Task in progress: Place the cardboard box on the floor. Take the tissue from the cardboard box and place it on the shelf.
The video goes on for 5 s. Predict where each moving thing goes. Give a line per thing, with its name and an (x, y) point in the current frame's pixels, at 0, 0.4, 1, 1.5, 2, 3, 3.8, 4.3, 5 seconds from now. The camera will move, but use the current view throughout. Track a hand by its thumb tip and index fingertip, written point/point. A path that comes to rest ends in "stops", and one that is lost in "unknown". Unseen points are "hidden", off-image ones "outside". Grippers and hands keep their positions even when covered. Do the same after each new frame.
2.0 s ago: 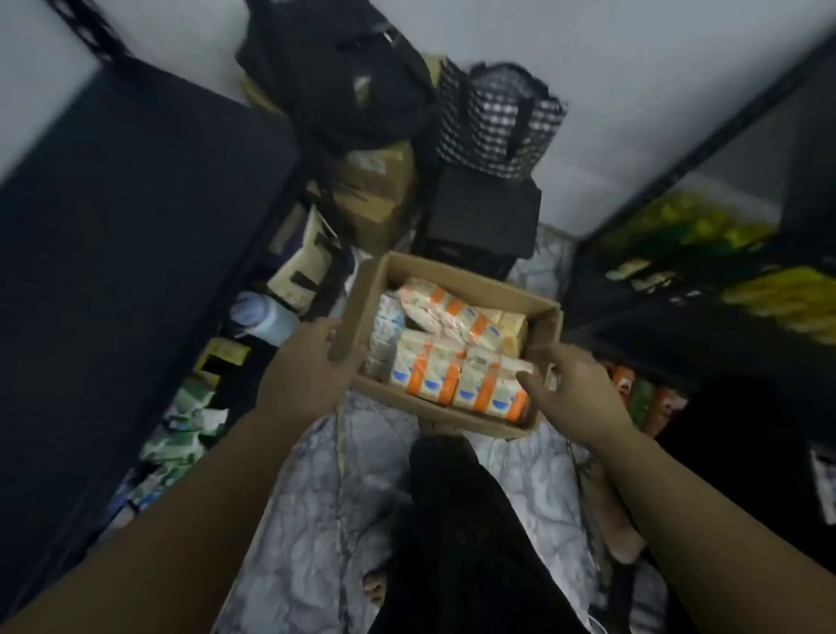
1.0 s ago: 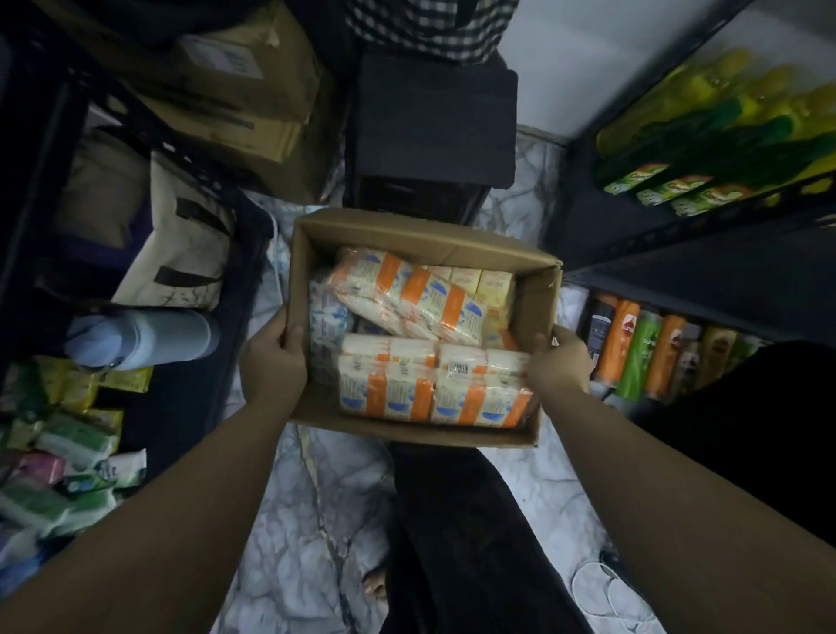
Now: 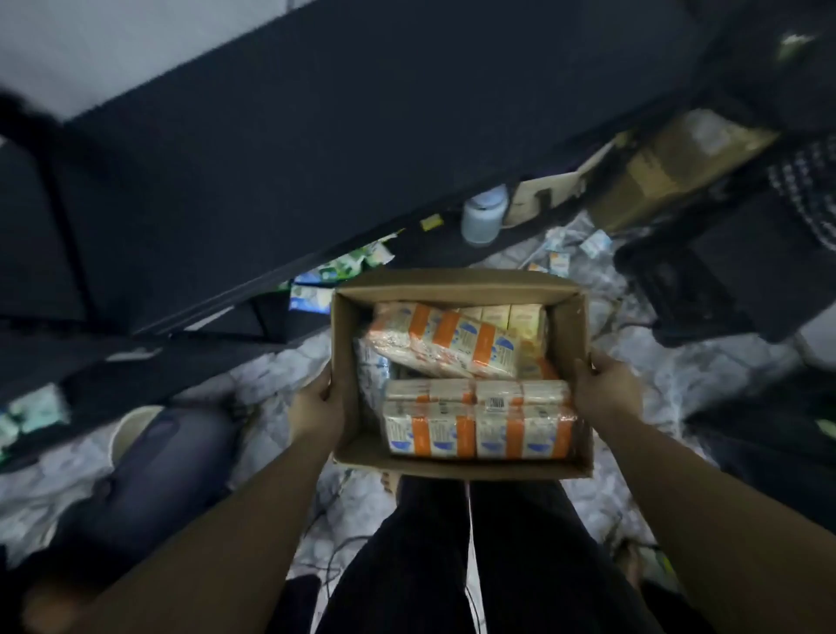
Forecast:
open cardboard box: (461, 374) (358, 402) (327, 398) (317, 401) (317, 401) (317, 401) (317, 401) hidden hidden
orange and white tissue multipack: (478, 430) (478, 430) (478, 430) (371, 431) (352, 418) (266, 443) outside hidden hidden
crumpled orange and white tissue multipack: (444, 340) (444, 340) (444, 340) (444, 340) (444, 340) (319, 382) (185, 351) hidden hidden
left hand: (336, 381)/(337, 369) (271, 440)/(267, 428) (270, 434)/(262, 425) (363, 439)/(335, 396) (353, 436)/(336, 409) (252, 447)/(257, 450) outside unknown
right hand: (584, 363)/(577, 358) (470, 349)/(469, 348) (416, 351)/(426, 351) (375, 379)/(387, 352) (371, 346)/(386, 340) (321, 396)/(318, 356) (117, 391)/(146, 265) unknown

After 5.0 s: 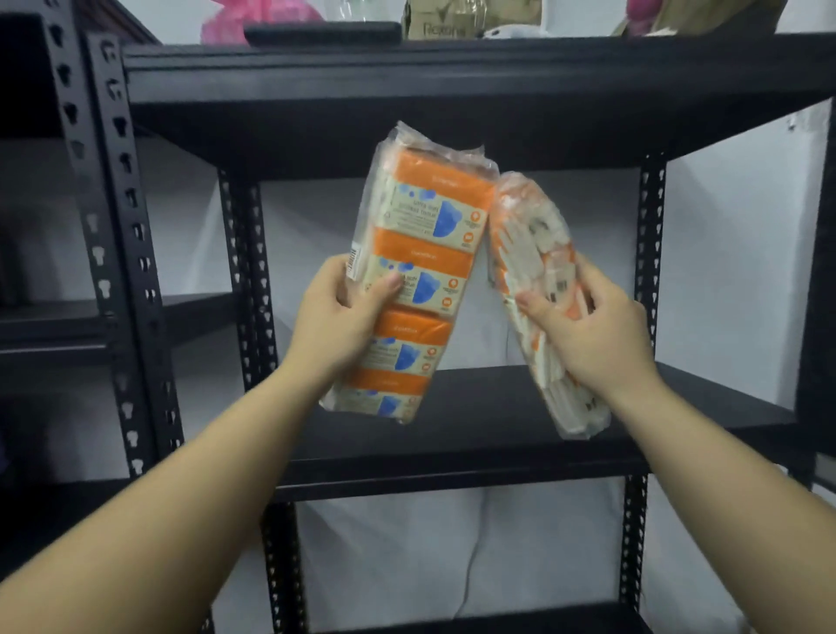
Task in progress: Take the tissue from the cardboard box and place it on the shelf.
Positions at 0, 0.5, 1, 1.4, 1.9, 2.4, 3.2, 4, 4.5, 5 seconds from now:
orange and white tissue multipack: (411, 277) (369, 374) (367, 389) (374, 389) (390, 386) (391, 384) (444, 402) (461, 402) (511, 398) (697, 377)
crumpled orange and white tissue multipack: (546, 303) (540, 374) (531, 390) (546, 391) (522, 371) (506, 361) stops
left hand: (396, 270)/(378, 265) (394, 372)/(386, 337) (407, 379)/(397, 343) (449, 384)/(439, 349) (449, 386)/(438, 350) (419, 379)/(410, 351) (404, 383)/(398, 364) (402, 412)/(382, 383) (436, 399)/(433, 388) (608, 360)/(592, 350)
right hand: (524, 291)/(548, 252) (524, 385)/(532, 341) (512, 406)/(525, 362) (552, 399)/(555, 362) (517, 376)/(520, 349) (455, 365)/(453, 337) (522, 368)/(529, 361) (526, 412)/(527, 370) (583, 411)/(587, 372) (786, 403)/(805, 368)

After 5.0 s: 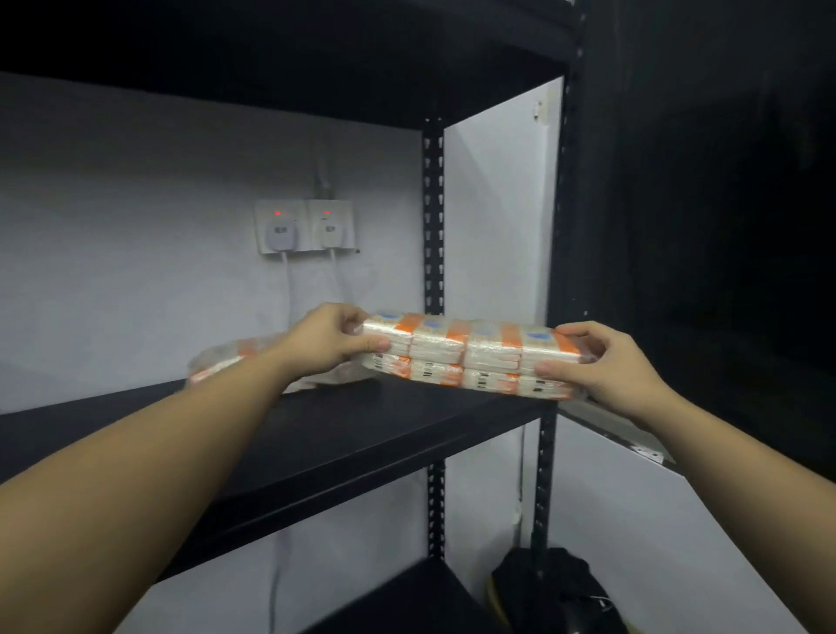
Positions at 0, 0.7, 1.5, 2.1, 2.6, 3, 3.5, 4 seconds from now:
orange and white tissue multipack: (470, 356) (467, 358) (439, 350) (430, 345) (447, 347) stops
left hand: (388, 345)/(375, 335) (397, 346)/(388, 331) (356, 355)/(355, 331) (376, 353)/(373, 334) (437, 371)/(430, 352) (435, 378)/(432, 353) stops
right hand: (539, 372)/(551, 335) (511, 384)/(535, 342) (468, 372)/(483, 334) (442, 334)/(464, 318) (435, 339)/(465, 309) (436, 348)/(459, 315) (437, 341)/(454, 308) (412, 339)/(429, 312)

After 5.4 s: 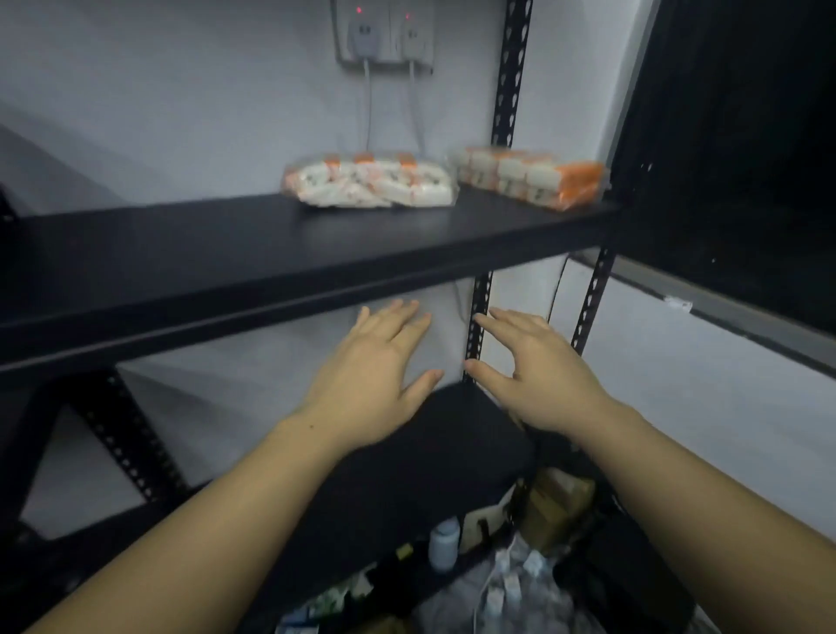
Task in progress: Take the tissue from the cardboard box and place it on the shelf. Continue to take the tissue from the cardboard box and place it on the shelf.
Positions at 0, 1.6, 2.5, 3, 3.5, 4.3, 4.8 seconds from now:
orange and white tissue multipack: hidden outside outside outside outside (424, 493) (512, 295)
orange and white tissue multipack: hidden outside outside outside outside (350, 532) (439, 307)
left hand: (439, 368)/(426, 310) outside outside outside outside (344, 537)/(353, 527) (448, 316)/(409, 271)
right hand: (466, 358)/(477, 308) outside outside/(386, 628) outside outside/(409, 628) (407, 506)/(435, 429) (487, 274)/(507, 220)

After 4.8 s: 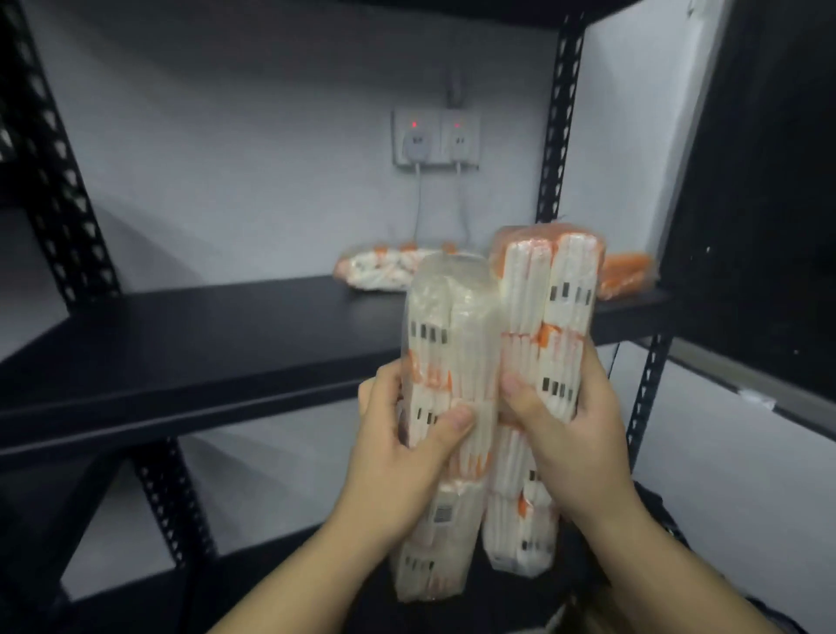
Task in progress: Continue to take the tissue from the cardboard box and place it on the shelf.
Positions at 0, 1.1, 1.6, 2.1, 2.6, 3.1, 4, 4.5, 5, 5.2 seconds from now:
orange and white tissue multipack: (538, 395) (510, 227) (510, 212) (513, 227) (501, 256) (497, 271) (593, 195) (591, 208) (585, 213) (579, 217)
orange and white tissue multipack: (444, 425) (299, 310) (297, 327) stops
left hand: (468, 415)/(435, 362) (339, 290)/(347, 252) (433, 153)/(414, 157) (420, 178)/(434, 170) (398, 211)/(392, 208) (419, 260)/(386, 258) (516, 204)/(501, 197) (523, 214)/(505, 205) (541, 221)/(518, 216) (546, 229)/(520, 225)
right hand: (509, 375)/(536, 315) (466, 248)/(475, 171) (477, 261)/(478, 177) (515, 291)/(532, 216) (543, 316)/(572, 247) (552, 328)/(579, 271) (625, 224)/(652, 184) (619, 233)/(644, 197) (568, 197)/(580, 181) (548, 209)/(562, 202)

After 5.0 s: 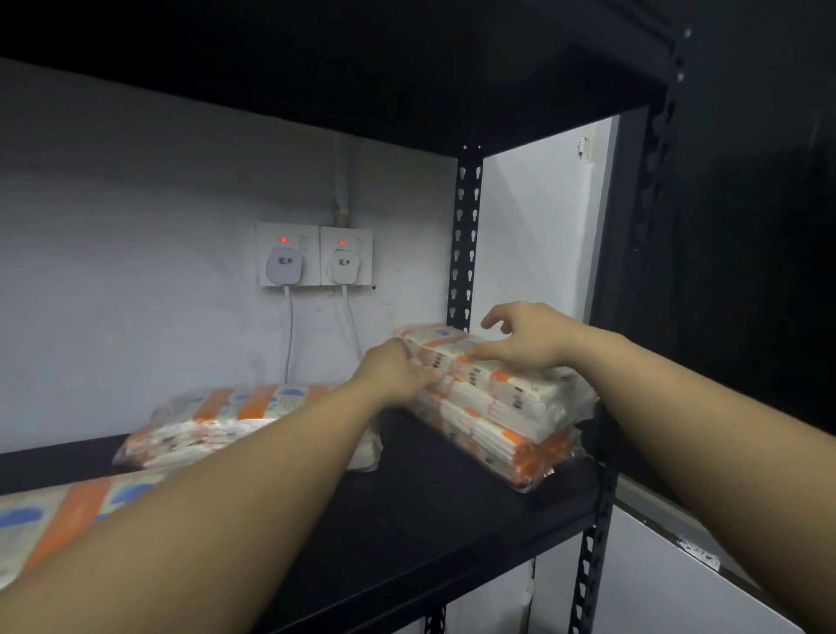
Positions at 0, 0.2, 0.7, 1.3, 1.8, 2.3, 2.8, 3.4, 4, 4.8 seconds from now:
orange and white tissue multipack: (486, 379) (480, 382) (475, 382) (487, 381) (489, 385) (490, 381) (488, 385) (434, 417) stops
orange and white tissue multipack: (65, 523) (65, 523) (65, 523) (65, 523) (65, 523) (65, 523) (65, 523) (65, 523) (79, 523) (100, 488)
left hand: (440, 368)/(415, 355) (446, 380)/(417, 368) (446, 380)/(415, 356) (446, 368)/(423, 355) (472, 431)/(444, 413) (478, 417)/(445, 428) (451, 422)/(430, 408) (181, 483)/(163, 448) outside outside
right hand: (466, 350)/(483, 323) (445, 358)/(466, 342) (443, 356)/(465, 331) (472, 378)/(488, 346) (479, 361)/(512, 379) (476, 360)/(508, 403) (464, 337)/(495, 321) (230, 435)/(277, 399) outside/(37, 505) (27, 629)/(79, 511)

